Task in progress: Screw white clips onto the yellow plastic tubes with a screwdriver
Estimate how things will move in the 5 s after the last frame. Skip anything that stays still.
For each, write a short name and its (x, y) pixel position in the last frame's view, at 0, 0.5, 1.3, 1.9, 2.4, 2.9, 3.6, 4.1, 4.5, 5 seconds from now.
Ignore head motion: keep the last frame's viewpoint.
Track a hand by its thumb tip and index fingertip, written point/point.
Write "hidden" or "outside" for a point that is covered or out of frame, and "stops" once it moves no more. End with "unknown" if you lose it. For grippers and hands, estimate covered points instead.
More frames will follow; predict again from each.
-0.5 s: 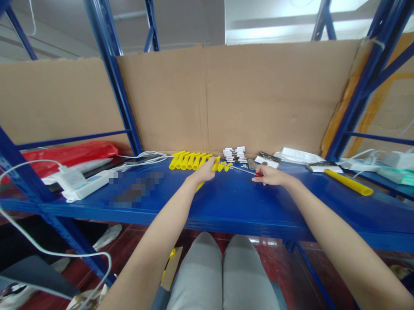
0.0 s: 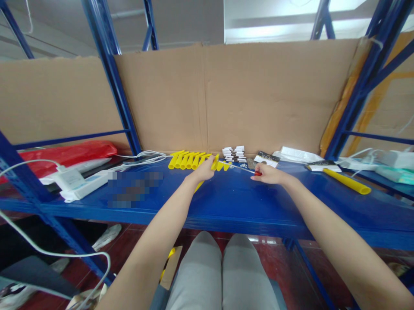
red-handled screwdriver: (254, 172) (250, 167) (247, 166) (248, 166) (248, 167) (248, 166) (247, 166) (248, 166) stops
left hand: (212, 170)/(216, 159) (210, 165)/(213, 156) (209, 162)/(211, 151) (210, 161)/(212, 150) (210, 162)/(211, 152) (209, 161)/(211, 151) (209, 161)/(211, 151) (209, 162)/(212, 153) (210, 162)/(212, 152) (211, 164)/(214, 155)
right hand: (251, 176)/(254, 175) (249, 171)/(251, 170) (247, 169)/(250, 172) (248, 170)/(251, 170) (247, 170)/(250, 169) (248, 171)/(250, 169) (246, 168)/(248, 171) (246, 170)/(248, 171) (247, 170)/(250, 169) (250, 171)/(254, 170)

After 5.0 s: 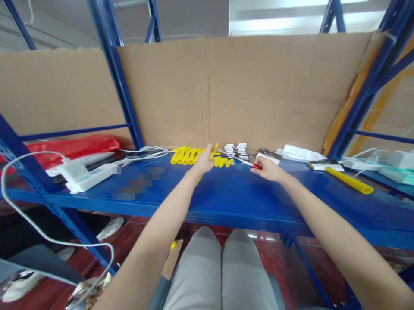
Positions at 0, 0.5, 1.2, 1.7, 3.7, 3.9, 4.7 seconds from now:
red-handled screwdriver: (252, 164) (254, 169) (256, 172) stops
yellow T-shaped plastic tube: (207, 164) (207, 166) (207, 168) (207, 168) (230, 167) (232, 167) (213, 165)
left hand: (213, 160)/(216, 151) (212, 165)/(216, 155) (212, 163)/(215, 153) (215, 160)/(214, 149) (235, 159)/(239, 156) (236, 160)/(240, 158) (222, 167)/(234, 163)
right hand: (252, 169)/(256, 167) (254, 174)/(257, 170) (257, 177)/(260, 174) (256, 178)/(257, 175) unknown

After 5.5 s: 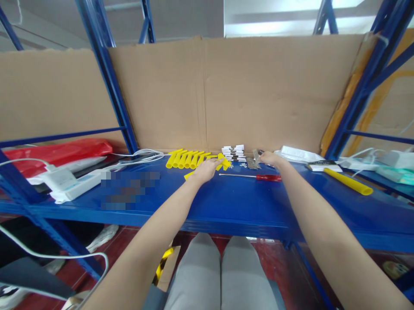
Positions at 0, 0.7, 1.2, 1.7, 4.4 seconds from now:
yellow T-shaped plastic tube: (206, 170) (204, 170) (204, 170) (205, 170) (176, 159)
yellow T-shaped plastic tube: (347, 180) (347, 180) (347, 180) (347, 180) (349, 167)

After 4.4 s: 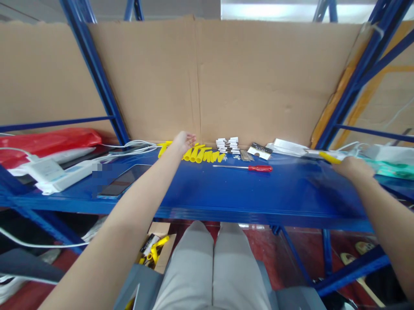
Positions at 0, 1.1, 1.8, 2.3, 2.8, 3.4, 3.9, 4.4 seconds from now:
yellow T-shaped plastic tube: (332, 159) (226, 130) (221, 137) (219, 141) (215, 146) (213, 143) (207, 146) (202, 150)
black and white packaging card: (315, 153) (216, 122) (221, 130) (219, 136) (217, 140) (216, 136) (228, 136) (244, 141)
right hand: (327, 165)/(335, 159) (226, 134)/(229, 132) (229, 136)/(231, 129) (232, 132)/(232, 135) (226, 137)/(229, 140) (228, 129)/(230, 134) (240, 134)/(243, 130) (247, 135)/(248, 130)

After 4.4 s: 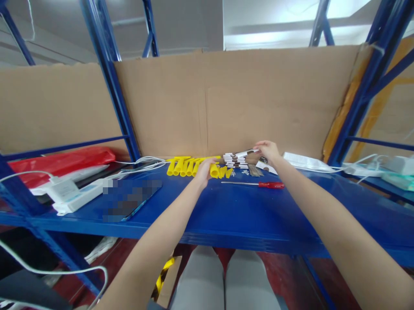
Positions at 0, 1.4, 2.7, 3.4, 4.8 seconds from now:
yellow T-shaped plastic tube: (213, 168) (220, 178) (214, 186) (213, 187) (212, 188)
black and white packaging card: (254, 156) (266, 163) (269, 165) stops
left hand: (215, 162)/(216, 158) (228, 176)/(218, 165) (225, 177)/(223, 177) (223, 178)/(222, 175) (222, 181)/(222, 179)
right hand: (256, 149)/(256, 145) (274, 161)/(270, 160) (259, 187)/(259, 187) (267, 186)/(268, 183) (264, 183)/(269, 180)

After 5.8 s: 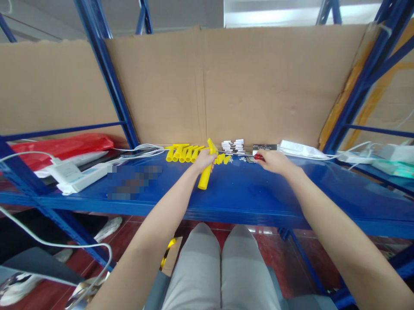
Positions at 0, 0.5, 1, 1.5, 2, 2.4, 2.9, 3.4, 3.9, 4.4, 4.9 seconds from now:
red-handled screwdriver: (254, 156) (251, 155) (251, 155) (251, 156) (250, 156) (249, 156) (249, 158) (249, 158) (248, 160) (248, 162) (251, 164)
right hand: (254, 159)/(256, 157) (252, 158)/(254, 156) (253, 158)/(253, 156) (252, 158)/(253, 159) (251, 159)/(252, 159) (250, 159)/(251, 160) (249, 160)/(251, 162) (249, 160)/(251, 163) (248, 161)/(250, 165) (248, 163)/(251, 166) (250, 167)/(252, 168)

